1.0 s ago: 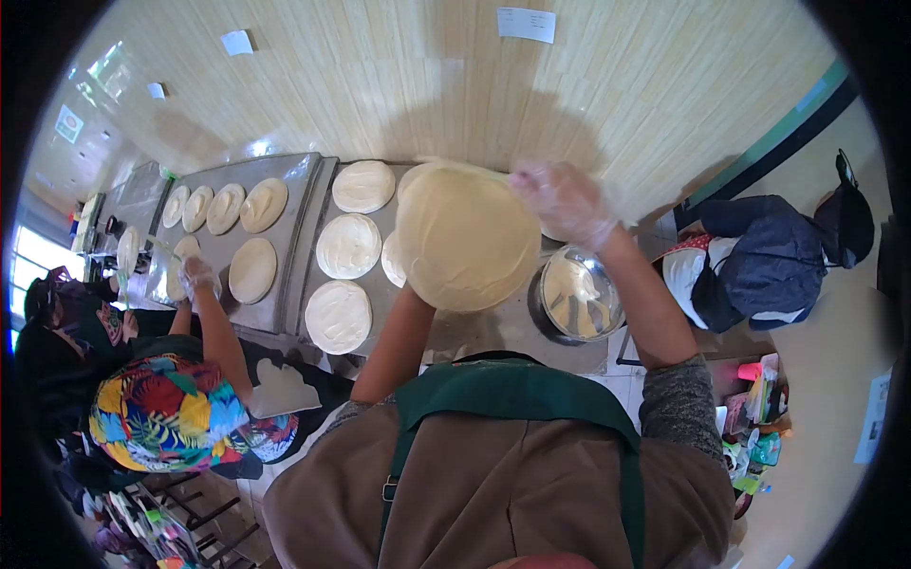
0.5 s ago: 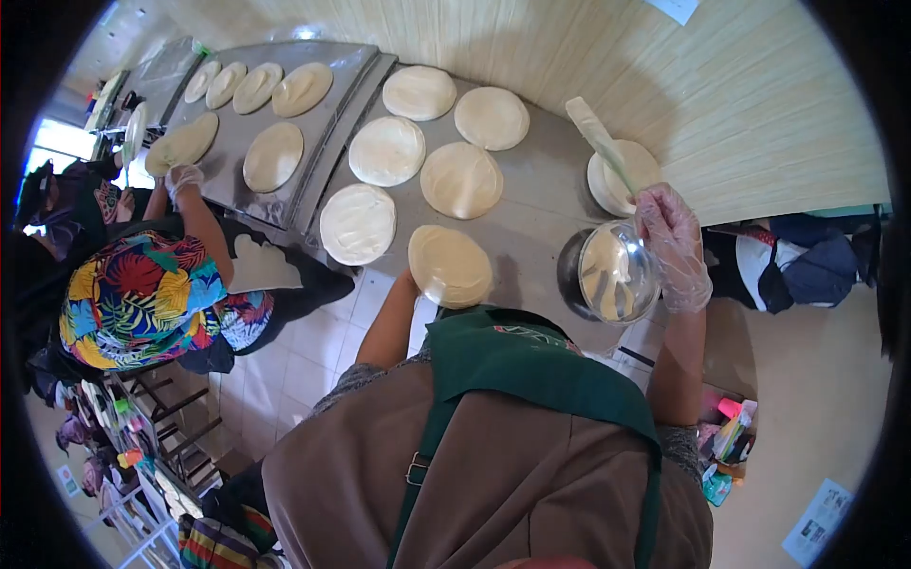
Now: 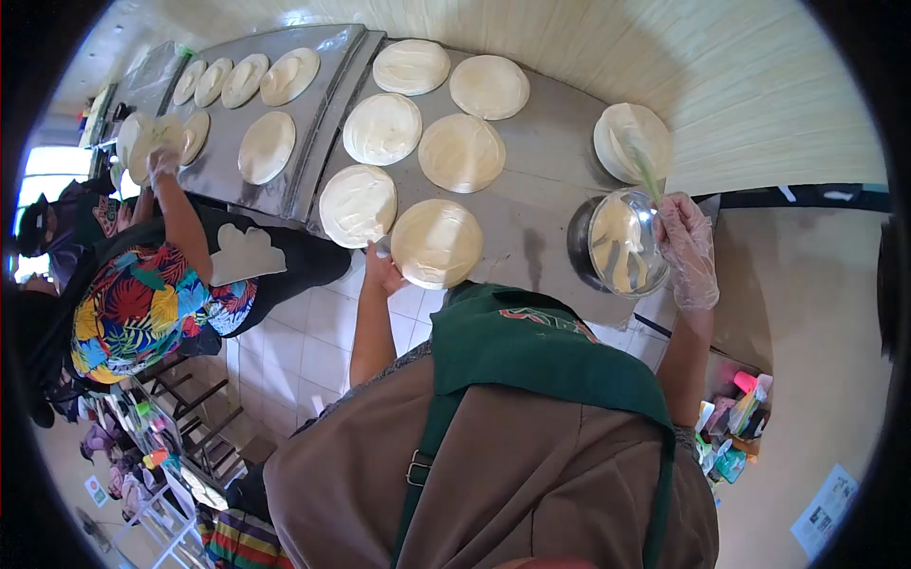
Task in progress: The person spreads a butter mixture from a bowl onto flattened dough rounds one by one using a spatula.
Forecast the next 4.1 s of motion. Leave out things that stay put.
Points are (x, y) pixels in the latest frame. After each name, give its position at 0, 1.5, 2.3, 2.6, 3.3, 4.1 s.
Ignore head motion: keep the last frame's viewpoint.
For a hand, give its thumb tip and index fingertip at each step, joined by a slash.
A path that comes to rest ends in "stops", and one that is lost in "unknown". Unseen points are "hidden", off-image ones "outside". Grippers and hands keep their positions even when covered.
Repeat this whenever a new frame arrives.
flat dough round: (633, 141) (633, 141) (636, 142) (645, 143) (666, 142) (635, 213)
green-handled spatula: (645, 171) (615, 255) (665, 268) (656, 269) (666, 268) (693, 226)
left hand: (367, 240)/(408, 249) (585, 209)/(594, 234) (632, 138)/(598, 140) (644, 143)/(627, 153) (668, 147)/(654, 131) (620, 192)/(645, 190)
right hand: (664, 201)/(653, 209) (615, 256)/(618, 248) (665, 289)/(659, 281) (657, 289)/(651, 281) (664, 289)/(661, 281) (696, 273)/(702, 256)

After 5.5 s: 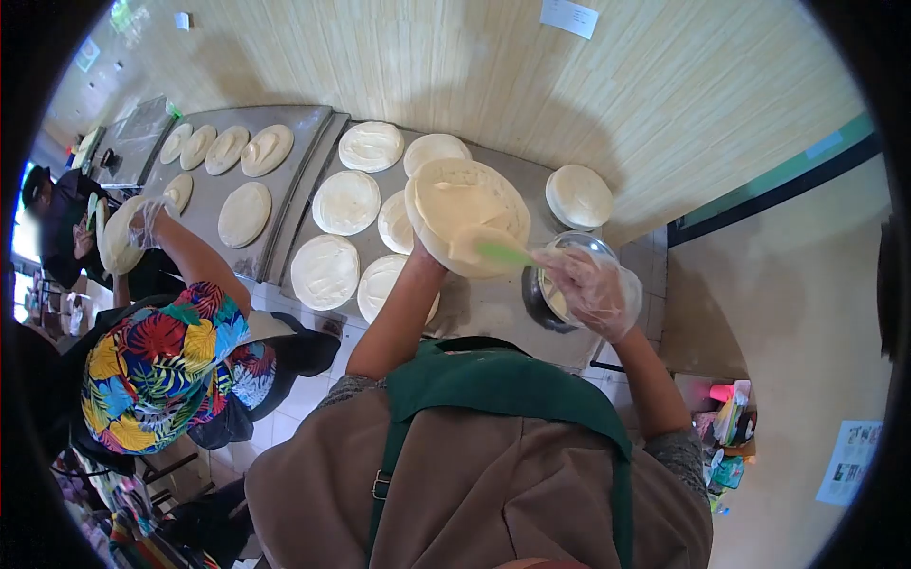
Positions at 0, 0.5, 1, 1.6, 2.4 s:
flat dough round: (468, 216) (502, 228) (515, 223) (516, 211) (510, 220)
green-handled spatula: (504, 253) (556, 202) (546, 203) (542, 174) (524, 196)
left hand: (421, 189)/(467, 180) (455, 215)/(493, 192) (478, 214)/(515, 200) (480, 210)/(513, 191) (454, 206)/(497, 188)
right hand: (549, 274)/(535, 253) (584, 236)/(578, 218) (566, 236)/(559, 217) (576, 211)/(568, 192) (555, 228)/(544, 215)

